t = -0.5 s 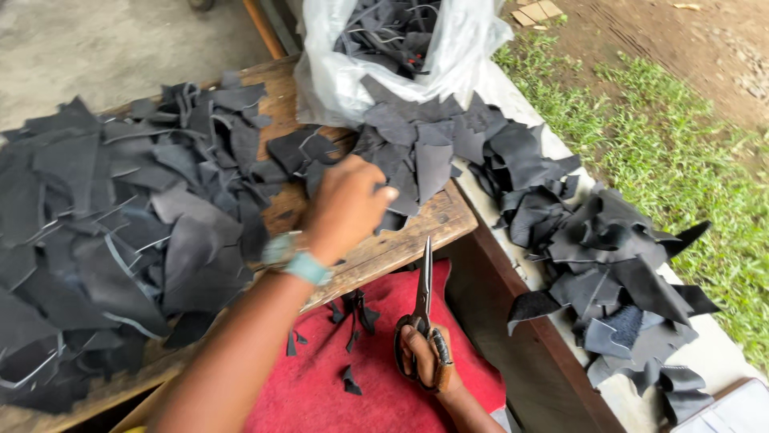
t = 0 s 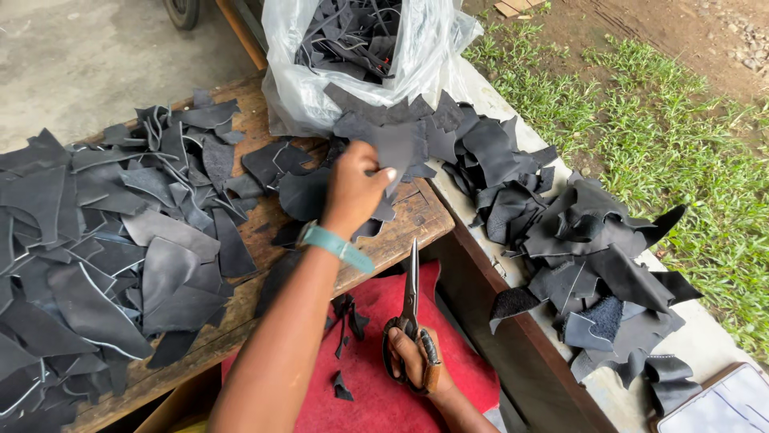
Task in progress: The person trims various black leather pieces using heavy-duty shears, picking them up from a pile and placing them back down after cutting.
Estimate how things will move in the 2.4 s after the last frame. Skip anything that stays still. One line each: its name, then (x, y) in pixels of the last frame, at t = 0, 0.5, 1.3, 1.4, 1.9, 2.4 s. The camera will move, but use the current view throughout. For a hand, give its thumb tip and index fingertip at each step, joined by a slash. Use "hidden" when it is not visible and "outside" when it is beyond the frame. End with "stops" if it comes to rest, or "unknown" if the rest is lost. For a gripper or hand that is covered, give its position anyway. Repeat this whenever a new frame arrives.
heavy-duty shears: (410, 322) (380, 345) (363, 361) (364, 357) (371, 352) (373, 349)
small dark grey leather piece: (394, 148) (294, 257) (282, 290) (286, 292) (313, 308) (321, 310)
left hand: (392, 176)/(377, 159) (309, 277)/(305, 247) (307, 301)/(294, 270) (311, 307)/(301, 274) (329, 311)/(316, 277) (339, 318)/(328, 282)
right hand: (394, 328)/(397, 348) (362, 356)/(367, 369) (350, 374)/(358, 391) (350, 369)/(360, 384) (355, 371)/(353, 372) (359, 359)/(364, 376)

